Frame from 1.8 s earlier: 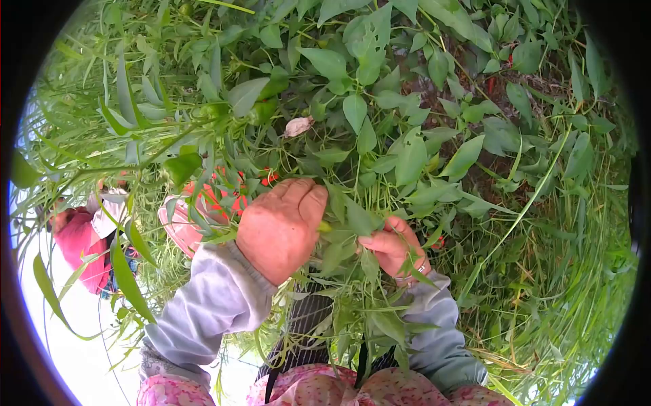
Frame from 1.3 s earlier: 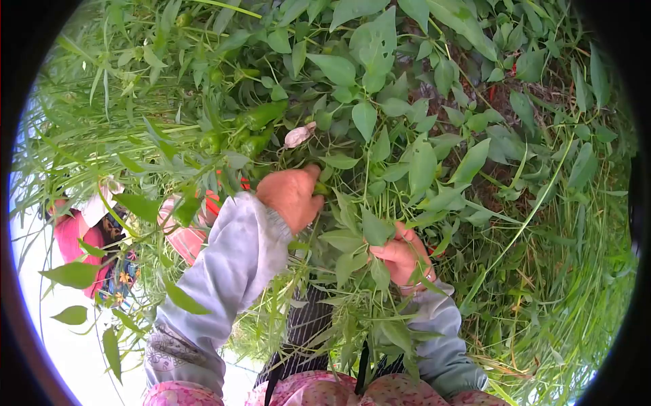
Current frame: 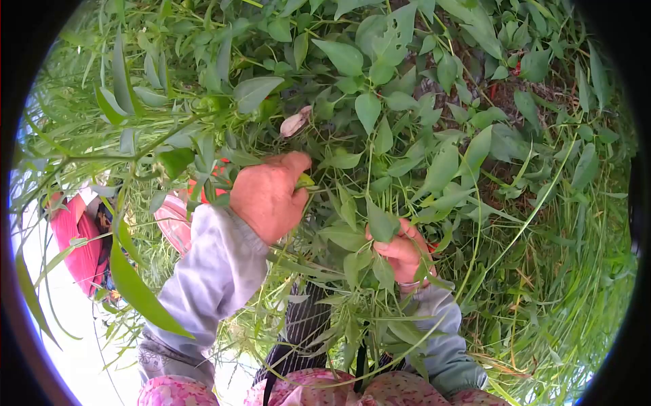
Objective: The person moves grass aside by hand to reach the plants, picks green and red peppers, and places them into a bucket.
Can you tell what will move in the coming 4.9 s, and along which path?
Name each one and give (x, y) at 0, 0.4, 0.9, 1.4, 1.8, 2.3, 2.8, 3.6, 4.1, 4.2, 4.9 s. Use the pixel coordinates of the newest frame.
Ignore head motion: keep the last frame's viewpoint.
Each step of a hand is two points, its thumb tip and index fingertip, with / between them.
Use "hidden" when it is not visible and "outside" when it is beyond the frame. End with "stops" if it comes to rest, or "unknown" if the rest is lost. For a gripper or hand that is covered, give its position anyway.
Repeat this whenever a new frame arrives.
handful of green peppers: (304, 182) (282, 187) (251, 195) (219, 203) (180, 245) hidden hidden hidden hidden hidden hidden
bunch of leafy stems: (368, 249) (371, 248) (371, 246) (362, 248) (362, 248) (356, 250) (356, 247) (336, 255) stops
left hand: (292, 191)/(299, 175) (294, 182)/(293, 164) (316, 160)/(314, 145) (219, 222)/(227, 190) (189, 245)/(184, 235) (268, 255)/(265, 238) (260, 197)/(250, 181) (314, 305)/(307, 292) (283, 292)/(286, 282) (286, 286)/(283, 272) (294, 314)/(300, 303)
right hand: (380, 247)/(369, 217) (380, 244)/(371, 220) (378, 243)/(372, 222) (373, 243)/(367, 225) (371, 246)/(365, 227) (362, 246)/(356, 223) (362, 246)/(356, 221) (345, 240)/(328, 219) (345, 240)/(332, 223) (345, 239)/(334, 223) (342, 239)/(337, 230)

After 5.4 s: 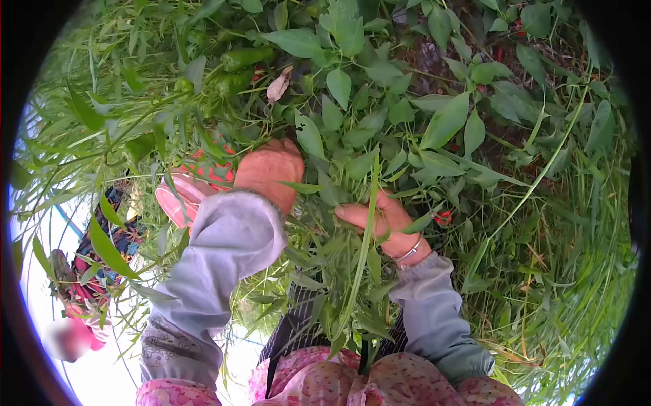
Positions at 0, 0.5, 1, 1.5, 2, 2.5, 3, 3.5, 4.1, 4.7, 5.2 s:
handful of green peppers: hidden hidden hidden hidden hidden (305, 204) hidden hidden (298, 200) (255, 263) hidden
bunch of leafy stems: (341, 223) (351, 226) (361, 222) (365, 222) (367, 226) (360, 225) (357, 227) (353, 224) (350, 224) (358, 226) (382, 223)
left hand: (280, 169)/(276, 159) (250, 188)/(254, 176) (237, 200)/(244, 188) (295, 296)/(303, 279) (315, 210)/(311, 180) (342, 251)/(337, 208) (305, 196)/(302, 202) (332, 191)/(334, 186) (305, 205)/(305, 192) (248, 269)/(263, 250) (196, 242)/(190, 230)
right hand: (341, 212)/(337, 191) (348, 215)/(347, 195) (364, 212)/(363, 188) (365, 214)/(363, 189) (368, 214)/(366, 202) (348, 205)/(346, 196) (351, 206)/(354, 196) (349, 204)/(350, 188) (350, 205)/(346, 193) (361, 201)/(356, 196) (383, 203)/(378, 197)

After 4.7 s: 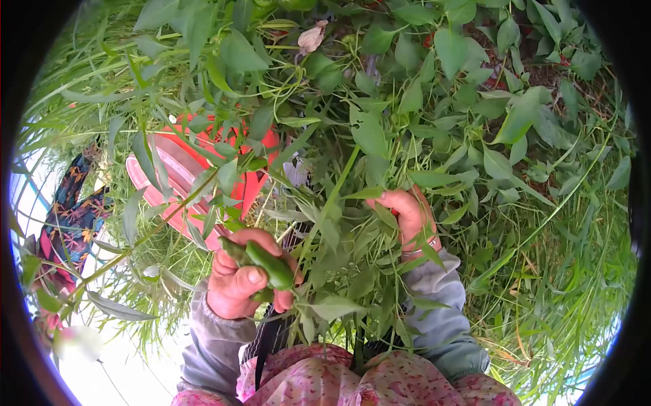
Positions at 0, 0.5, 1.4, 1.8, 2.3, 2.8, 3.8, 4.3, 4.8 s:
bunch of leafy stems: (374, 221) (399, 220) (379, 217) (373, 215) (364, 210) (356, 210) (312, 197) (310, 199) (300, 198)
left hand: (257, 276)/(273, 249) (171, 223)/(164, 208) (360, 50)/(350, 34) (340, 105)/(350, 82) (223, 55)/(262, 25) (248, 157)/(248, 121) (160, 128)/(184, 104) (334, 135)/(319, 138) (245, 186)/(239, 121)
right hand: (383, 194)/(373, 186) (403, 199)/(396, 190) (370, 193)/(360, 174) (367, 195)/(355, 173) (369, 189)/(353, 177) (350, 195)/(347, 173) (312, 174)/(318, 154) (302, 189)/(308, 168) (300, 184)/(304, 168)

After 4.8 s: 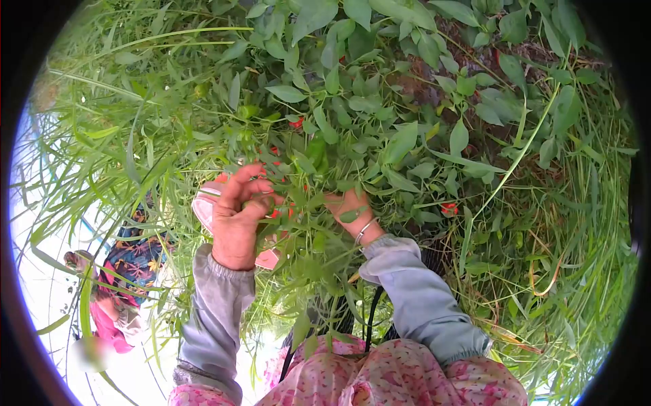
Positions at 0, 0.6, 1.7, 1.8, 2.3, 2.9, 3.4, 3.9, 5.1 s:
handful of green peppers: (315, 156) hidden hidden hidden (248, 217) (178, 225) (202, 225) hidden hidden
left hand: (269, 201)/(262, 169) (323, 150)/(298, 135) (314, 186)/(304, 167) (305, 191)/(300, 170) (272, 230)/(259, 202) (160, 214)/(177, 206) (212, 223)/(203, 218) (234, 207)/(244, 199) (271, 212)/(285, 200)
right hand: (321, 203)/(325, 191) (319, 198)/(326, 189) (323, 196)/(335, 188) (321, 195)/(335, 185) (320, 199)/(323, 184) (323, 198)/(329, 173) (328, 196)/(332, 176) (325, 196)/(328, 180) (323, 199)/(331, 181)

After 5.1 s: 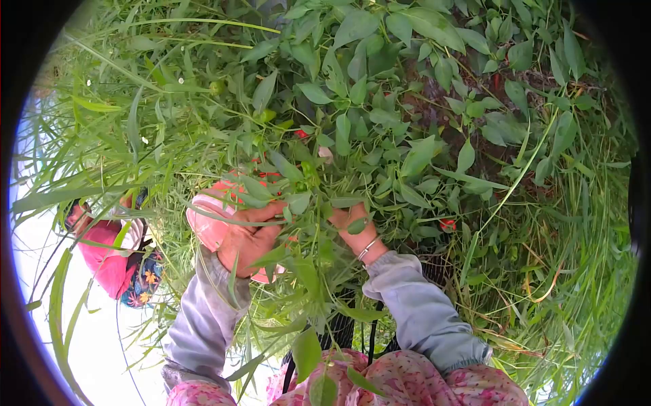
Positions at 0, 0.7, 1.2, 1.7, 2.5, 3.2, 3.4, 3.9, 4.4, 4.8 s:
small green pepper: (265, 117) (265, 117) (257, 120) (247, 124) (255, 136) (262, 145) hidden hidden hidden hidden
red pepper: (302, 134) (302, 134) (302, 134) (302, 134) (302, 134) (302, 134) (302, 134) (302, 134) (302, 134) (315, 148)
bunch of leafy stems: (328, 223) (322, 223) (321, 229) (321, 225) (324, 222) (335, 227) (340, 227) (357, 233) stops
left hand: (278, 222)/(293, 209) (228, 119)/(241, 92) (259, 118)/(246, 123) (249, 139)/(233, 134) (280, 121)/(271, 120) (270, 146)/(275, 149) (262, 165)/(268, 168) (333, 221)/(331, 210) (294, 148)/(297, 142) (325, 137)/(324, 129)
right hand: (326, 212)/(333, 195) (324, 214)/(328, 199) (328, 216)/(329, 207) (324, 208)/(323, 209) (323, 214)/(333, 202) (334, 213)/(337, 198) (343, 205)/(341, 193) (356, 220)/(356, 206) (347, 215)/(349, 199) (342, 213)/(343, 198)

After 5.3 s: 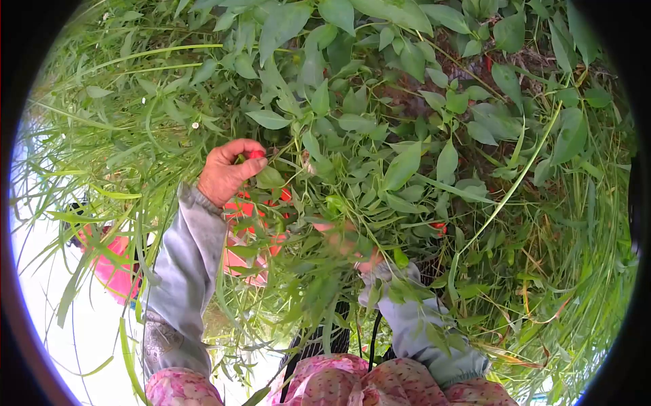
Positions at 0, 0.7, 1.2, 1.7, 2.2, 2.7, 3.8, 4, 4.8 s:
red pepper: (255, 155) (217, 234) hidden hidden hidden hidden hidden hidden hidden
bunch of leafy stems: (334, 239) (368, 238) (394, 233) (398, 233) (400, 228) (394, 231) (366, 241) (352, 242) (277, 240)
clump of tall grass: (127, 167) (127, 167) (127, 167) (127, 167) (130, 156) (157, 170) stops
left hand: (262, 163)/(263, 154) (230, 242)/(227, 238) (207, 238)/(204, 238) (188, 150)/(184, 91) (147, 182)/(148, 166) (194, 181)/(193, 177) (369, 222)/(359, 195) (374, 218)/(361, 192) (313, 144)/(318, 122)
right hand: (322, 224)/(323, 208) (356, 222)/(358, 206) (397, 213)/(400, 196) (396, 205)/(402, 186) (433, 196)/(444, 177) (432, 194)/(446, 176) (366, 334)/(378, 313) (261, 213)/(266, 193) (352, 171)/(344, 146)

